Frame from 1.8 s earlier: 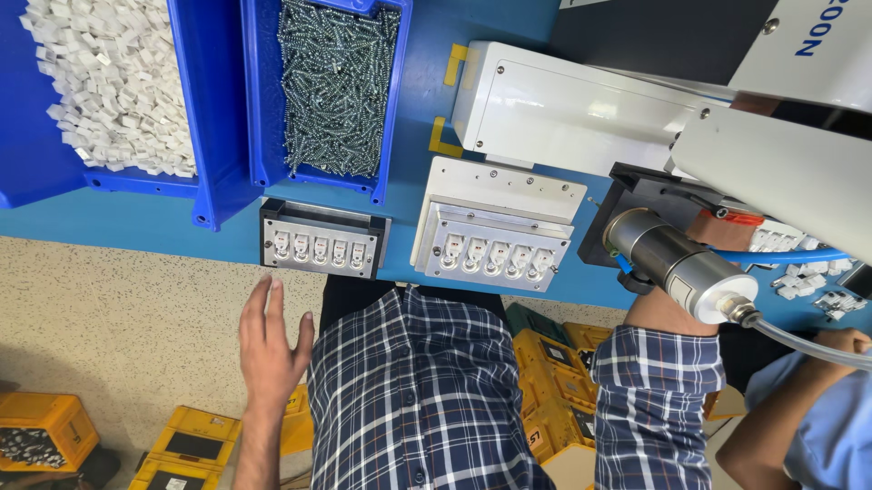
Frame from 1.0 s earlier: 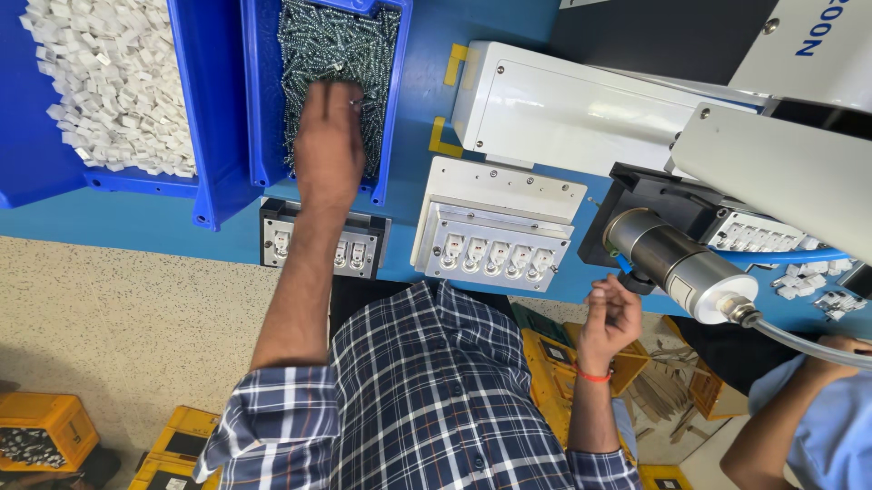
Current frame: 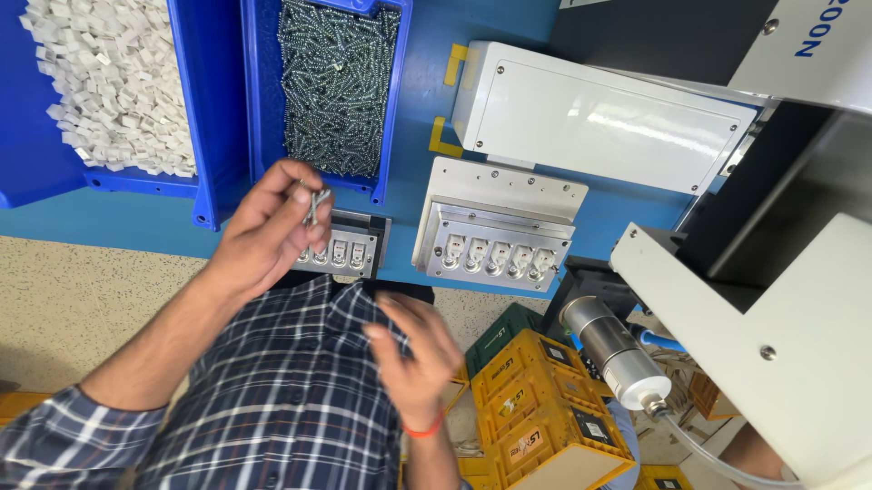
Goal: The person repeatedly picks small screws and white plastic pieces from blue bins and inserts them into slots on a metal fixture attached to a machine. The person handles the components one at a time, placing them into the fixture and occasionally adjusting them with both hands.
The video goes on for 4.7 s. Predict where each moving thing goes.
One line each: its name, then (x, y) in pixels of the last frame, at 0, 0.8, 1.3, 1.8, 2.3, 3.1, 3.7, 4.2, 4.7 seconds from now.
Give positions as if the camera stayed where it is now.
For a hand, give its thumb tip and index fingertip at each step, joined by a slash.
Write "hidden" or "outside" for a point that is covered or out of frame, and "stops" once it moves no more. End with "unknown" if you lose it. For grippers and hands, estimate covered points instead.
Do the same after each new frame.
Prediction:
handful of small screws: (315, 204) (252, 244) (286, 301) (302, 305) (282, 288) (290, 302) (274, 297) (294, 305) hidden
left hand: (304, 192)/(317, 190) (251, 249)/(274, 248) (297, 311)/(304, 309) (303, 312)/(307, 317) (281, 292)/(301, 283) (287, 312)/(298, 304) (275, 308)/(289, 296) (297, 315)/(304, 301) (271, 285)/(281, 282)
right hand: (367, 322)/(386, 301) (299, 234)/(320, 193) (304, 320)/(301, 299) (310, 317)/(311, 299) (356, 277)/(363, 272) (294, 317)/(295, 305) (343, 268)/(348, 262) (309, 307)/(300, 292) (321, 274)/(324, 266)

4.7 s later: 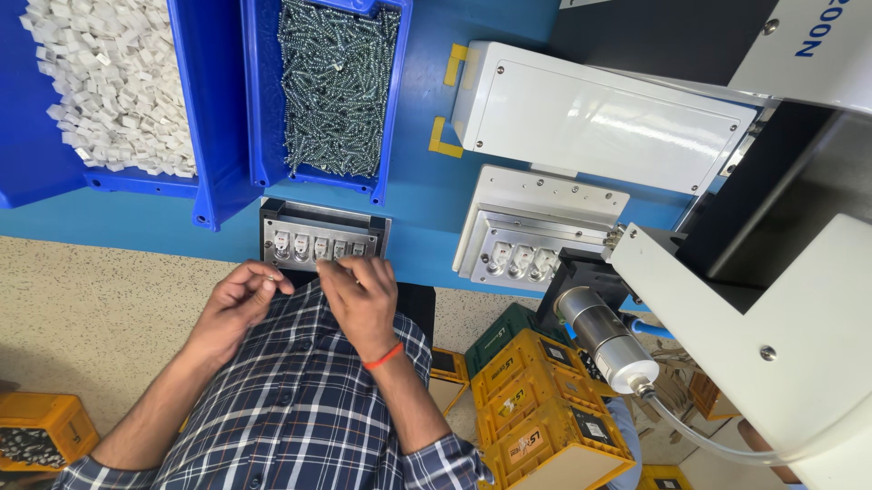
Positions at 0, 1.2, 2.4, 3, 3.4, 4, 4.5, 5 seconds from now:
handful of small screws: hidden hidden hidden (225, 289) (222, 290) (206, 304) (206, 287) (193, 286)
left hand: (270, 283)/(280, 281) (259, 293)/(272, 273) (283, 294)/(292, 257) (236, 300)/(235, 279) (227, 297)/(223, 274) (225, 314)/(201, 263) (205, 294)/(179, 245) (202, 299)/(188, 266)
right hand: (320, 273)/(323, 265) (308, 265)/(302, 251) (306, 261)/(305, 253) (287, 260)/(285, 250) (283, 261)/(284, 256) (225, 311)/(226, 298) (247, 292)/(254, 280) (299, 267)/(297, 258)

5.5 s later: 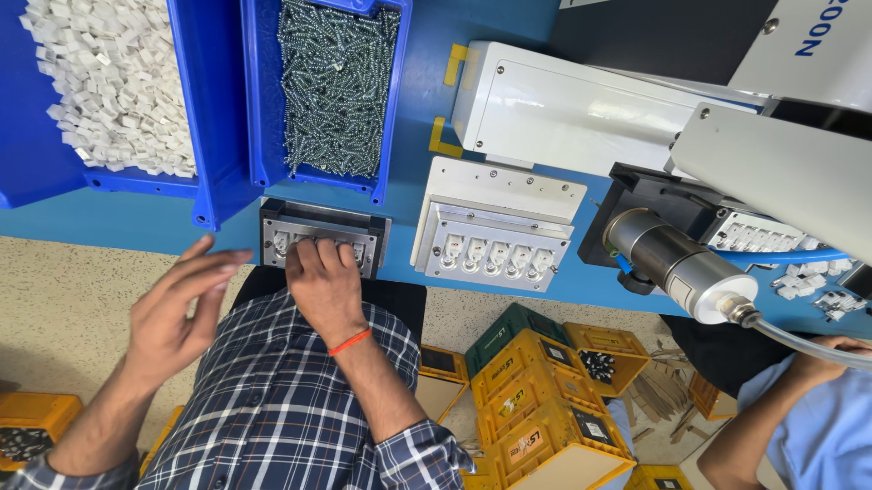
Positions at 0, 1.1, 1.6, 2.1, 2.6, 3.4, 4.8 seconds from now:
handful of small white plastic pieces: hidden hidden hidden hidden (134, 96) (65, 137) (255, 298)
left hand: (226, 282)/(234, 266) (180, 118)/(147, 68) (207, 136)/(177, 112) (164, 109)/(167, 120) (108, 57)/(127, 66) (89, 123)/(99, 133) (253, 285)/(276, 278)
right hand: (298, 261)/(297, 253) (304, 264)/(303, 256) (305, 259)/(304, 249) (304, 260)/(304, 250) (281, 289)/(292, 276) (213, 315)/(226, 289) (363, 269)/(361, 259)

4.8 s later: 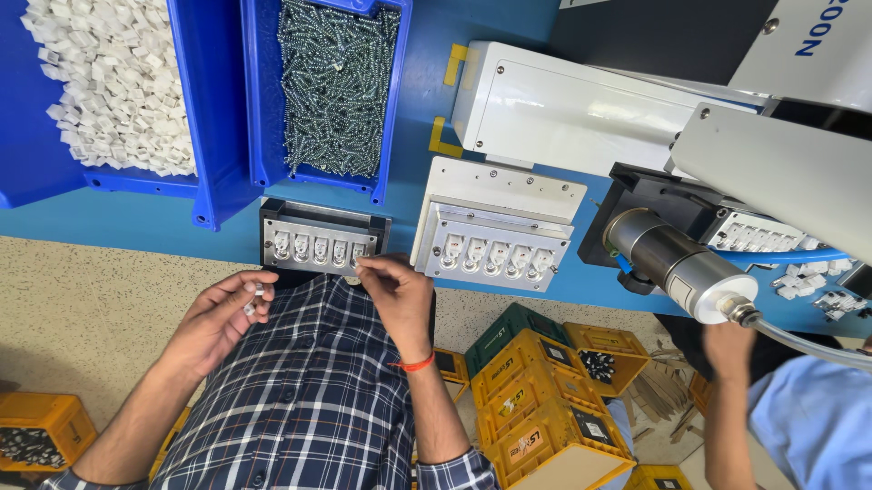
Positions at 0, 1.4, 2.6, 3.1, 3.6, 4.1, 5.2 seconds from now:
handful of small white plastic pieces: (253, 298) (278, 283) (263, 283) (253, 276) (244, 276) (255, 282) (233, 271)
left hand: (251, 285)/(275, 278) (288, 288)/(300, 278) (276, 284)/(288, 273) (254, 267)/(274, 263) (245, 276)/(260, 269) (248, 276)/(263, 274) (229, 267)/(245, 260)
right hand: (362, 269)/(360, 259) (323, 281)/(322, 277) (292, 292)/(285, 278) (319, 253)/(318, 244) (318, 249)/(317, 247) (268, 281)/(268, 261) (299, 249)/(298, 248)

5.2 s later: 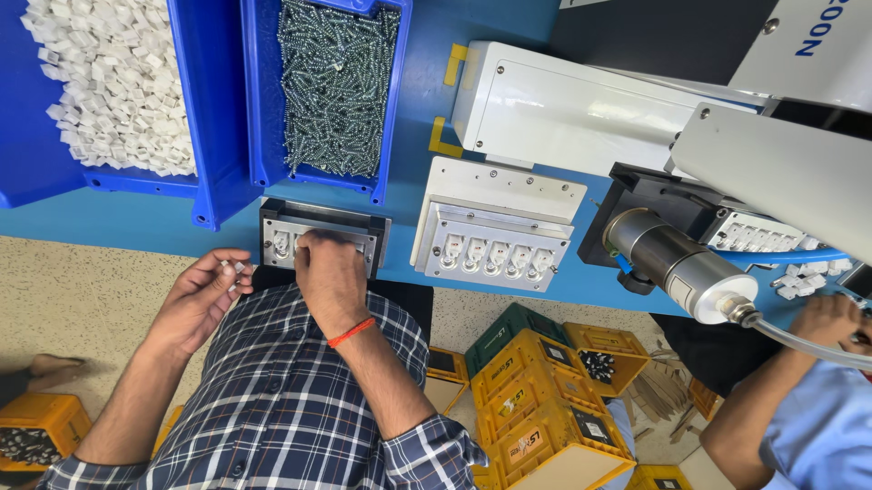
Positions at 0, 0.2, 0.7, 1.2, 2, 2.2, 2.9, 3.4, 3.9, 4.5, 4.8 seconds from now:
handful of small white plastic pieces: (234, 272) (234, 275) (233, 276) (202, 258) hidden hidden hidden hidden hidden hidden hidden
bunch of white switch modules: (282, 244) (282, 244) (282, 244) (282, 244) (282, 244) (282, 244) (282, 244) (234, 251) (325, 251) (241, 269) (147, 240)
left hand: (230, 268)/(246, 262) (228, 267)/(244, 262) (224, 264)/(241, 261) (188, 235)/(210, 237) (249, 260)/(249, 238) (268, 263)/(264, 233) (279, 257)/(273, 232) (233, 261)/(226, 237) (317, 264)/(324, 246) (205, 249)/(244, 251) (93, 238)/(106, 233)
right hand: (300, 250)/(299, 249) (299, 247)/(299, 248) (299, 242)/(292, 234) (269, 255)/(266, 245) (274, 246)/(275, 243) (274, 245)/(277, 243) (275, 241)/(277, 239) (302, 259)/(296, 247) (339, 263)/(340, 246) (306, 299)/(316, 283) (132, 288)/(116, 273)

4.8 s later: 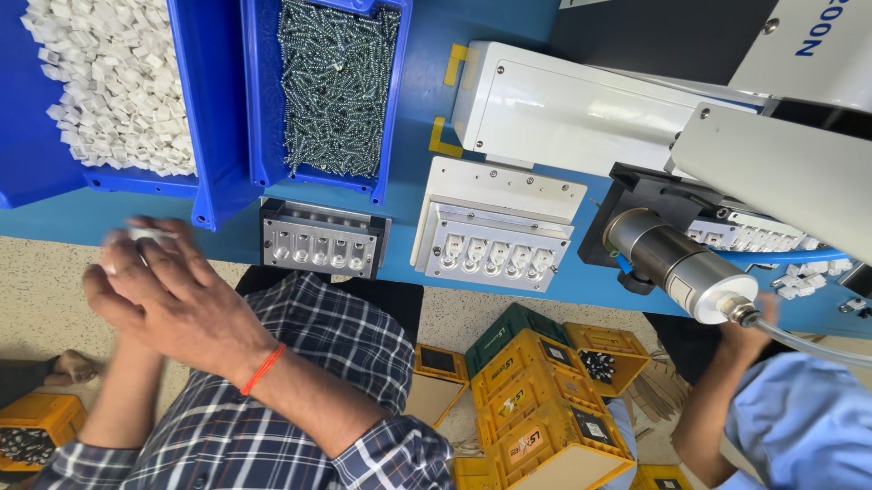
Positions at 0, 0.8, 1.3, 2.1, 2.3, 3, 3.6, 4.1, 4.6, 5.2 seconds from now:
metal five-slot fixture plate: (320, 249) (336, 297) (452, 300) (600, 303) (524, 308) (494, 258) stops
metal five-slot fixture plate: (496, 256) (496, 256) (500, 259) (313, 273) (324, 255) stops
left hand: (93, 237)/(107, 232) (144, 256)/(121, 238) (480, 259)/(510, 215) (304, 296)/(319, 243) (310, 272)/(330, 227) (313, 269)/(330, 224) (294, 275)/(253, 202) (288, 269)/(268, 201) (293, 272)/(258, 208) (276, 288)/(241, 220)
right hand: (132, 286)/(116, 271) (338, 297)/(335, 275) (645, 278)/(654, 274) (588, 316)/(626, 296) (511, 317)/(545, 282) (476, 290)/(481, 221) (665, 197)/(695, 184) (687, 179)/(728, 162) (347, 294)/(350, 274) (342, 153)/(341, 149)

